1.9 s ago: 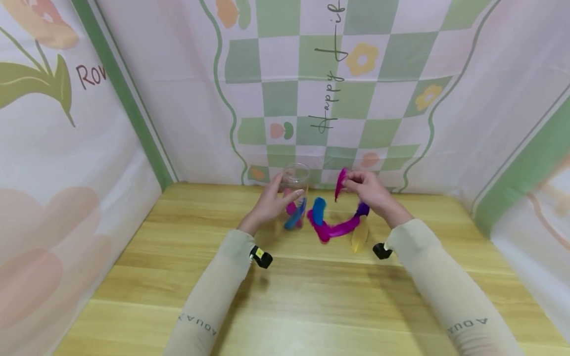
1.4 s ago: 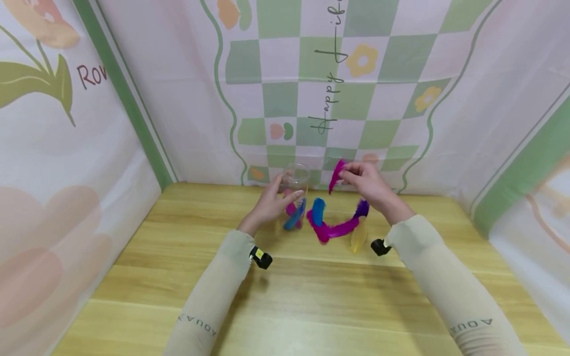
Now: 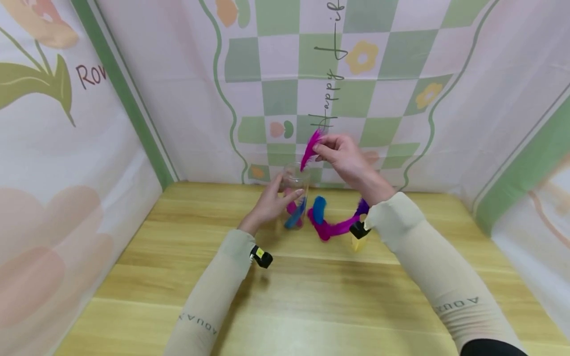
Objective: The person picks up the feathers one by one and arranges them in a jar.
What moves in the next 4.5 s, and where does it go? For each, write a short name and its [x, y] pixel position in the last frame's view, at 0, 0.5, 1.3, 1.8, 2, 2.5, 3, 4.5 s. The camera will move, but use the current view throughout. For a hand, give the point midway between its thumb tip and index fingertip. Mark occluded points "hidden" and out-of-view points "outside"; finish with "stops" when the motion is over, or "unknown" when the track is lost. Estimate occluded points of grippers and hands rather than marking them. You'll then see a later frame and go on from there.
narrow magenta feather: [310, 149] [307, 155] [304, 164] [300, 170] [298, 172] [293, 199] stops
right hand: [323, 148] [320, 152] [318, 164] [314, 166] [312, 167] [310, 167] [320, 166] [348, 184]

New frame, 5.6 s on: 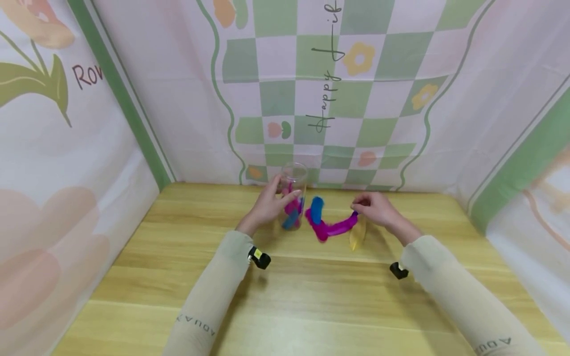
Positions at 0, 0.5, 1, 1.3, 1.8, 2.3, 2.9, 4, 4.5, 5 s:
broad magenta feather: [341, 227] [341, 227] [341, 227] [341, 226] [337, 224] [333, 223] [330, 222] [334, 207] [334, 204] [333, 201]
right hand: [364, 206] [367, 210] [369, 218] [368, 221] [361, 215] [352, 213] [345, 214] [351, 199] [350, 195] [349, 190]

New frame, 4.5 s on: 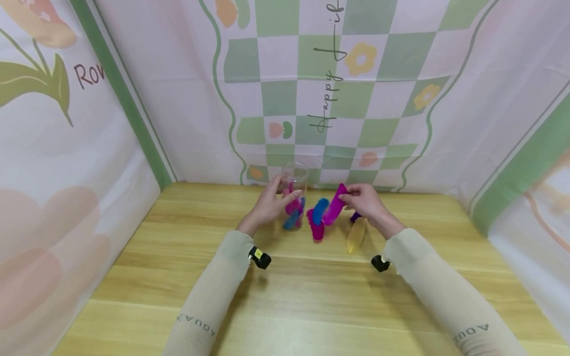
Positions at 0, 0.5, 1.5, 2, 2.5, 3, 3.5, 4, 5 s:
broad magenta feather: [335, 205] [334, 202] [332, 191] [331, 184] [329, 178] [324, 174] [320, 166] [315, 152] [298, 171]
right hand: [352, 195] [350, 191] [347, 180] [347, 173] [346, 168] [341, 163] [337, 154] [333, 140] [311, 158]

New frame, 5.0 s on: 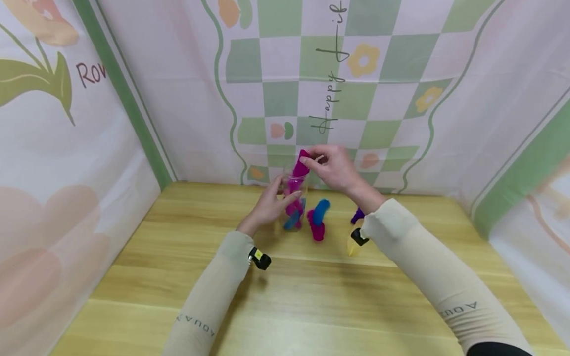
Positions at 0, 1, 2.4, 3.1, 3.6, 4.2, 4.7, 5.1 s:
broad magenta feather: [299, 172] [292, 190] [296, 193] stops
right hand: [313, 160] [302, 175] [318, 171] [327, 176] [331, 181] [335, 185] [339, 187] [342, 190]

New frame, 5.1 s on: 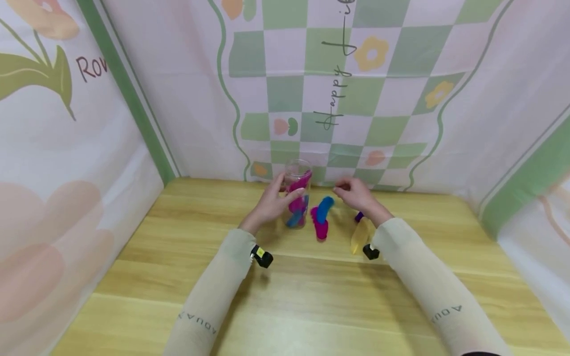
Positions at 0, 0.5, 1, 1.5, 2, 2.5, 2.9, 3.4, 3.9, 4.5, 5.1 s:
bright blue feather: [324, 209] [324, 209] [323, 208] [323, 211] [323, 210] [327, 211] [328, 209] [332, 202] [335, 195] [339, 183] [338, 167]
right hand: [346, 187] [347, 195] [342, 201] [341, 203] [340, 205] [340, 204] [341, 203] [347, 195] [351, 187] [354, 177] [353, 163]

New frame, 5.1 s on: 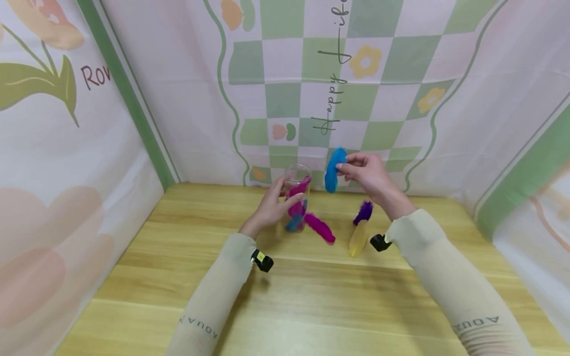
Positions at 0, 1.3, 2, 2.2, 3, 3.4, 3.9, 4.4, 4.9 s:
bright blue feather: [334, 170] [316, 150] [308, 161] [308, 157] [304, 166] [301, 201] stops
right hand: [350, 166] [329, 147] [321, 159] [320, 156] [316, 163] [315, 162] [323, 160] [335, 163] [342, 170]

